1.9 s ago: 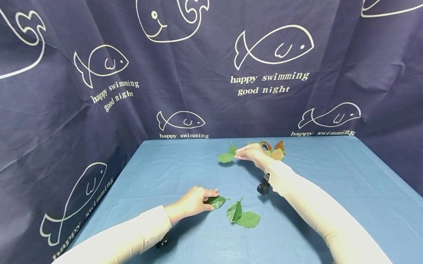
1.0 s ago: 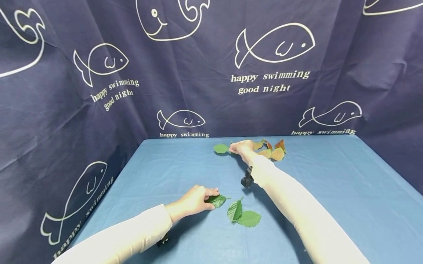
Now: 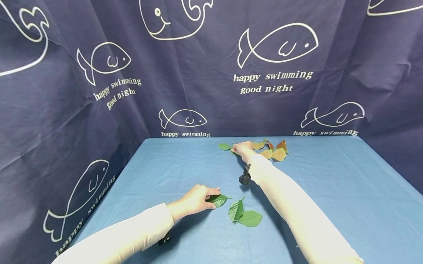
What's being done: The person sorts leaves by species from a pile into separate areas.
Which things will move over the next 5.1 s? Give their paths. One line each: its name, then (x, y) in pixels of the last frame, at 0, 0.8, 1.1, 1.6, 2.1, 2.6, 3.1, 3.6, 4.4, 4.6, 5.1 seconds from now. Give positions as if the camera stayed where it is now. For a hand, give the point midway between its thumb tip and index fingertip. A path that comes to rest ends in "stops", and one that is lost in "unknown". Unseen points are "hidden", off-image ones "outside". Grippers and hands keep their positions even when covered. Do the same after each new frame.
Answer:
right hand: (239, 146) (241, 145) (241, 145) (244, 148) (249, 154) (254, 169) (257, 191) (255, 212) (258, 220) stops

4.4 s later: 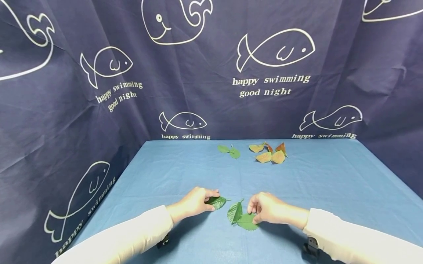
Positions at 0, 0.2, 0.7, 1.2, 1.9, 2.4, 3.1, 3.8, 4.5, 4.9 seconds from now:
broad light green serrated leaf: (248, 222) (248, 222) (248, 221) (250, 222) (244, 203) (239, 186) (239, 168) (235, 157) (226, 152) (219, 147)
right hand: (256, 221) (256, 221) (256, 220) (257, 217) (253, 200) (248, 184) (249, 166) (245, 159) (234, 154) (228, 149)

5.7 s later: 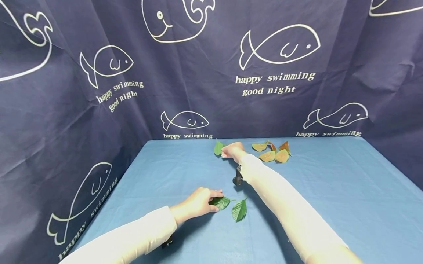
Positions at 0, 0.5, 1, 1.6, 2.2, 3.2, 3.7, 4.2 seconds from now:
right hand: (226, 151) (224, 151) (222, 150) (221, 148) (223, 149) (229, 164) (232, 176) (238, 188)

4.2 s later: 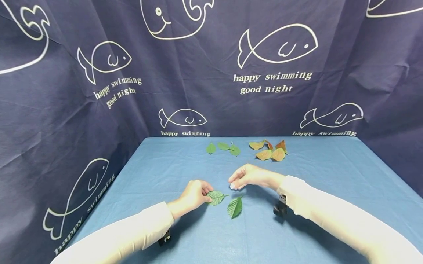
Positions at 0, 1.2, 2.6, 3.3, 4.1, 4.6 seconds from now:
dark green veined leaf: (235, 208) (238, 211) (233, 178) (232, 168) (231, 156) (227, 152)
glossy dark green veined leaf: (215, 197) (214, 197) (214, 183) (213, 175) (213, 163) (213, 156)
left hand: (217, 198) (215, 198) (213, 186) (211, 176) (212, 165) (214, 158)
right hand: (234, 185) (245, 205) (243, 181) (242, 171) (240, 161) (236, 157)

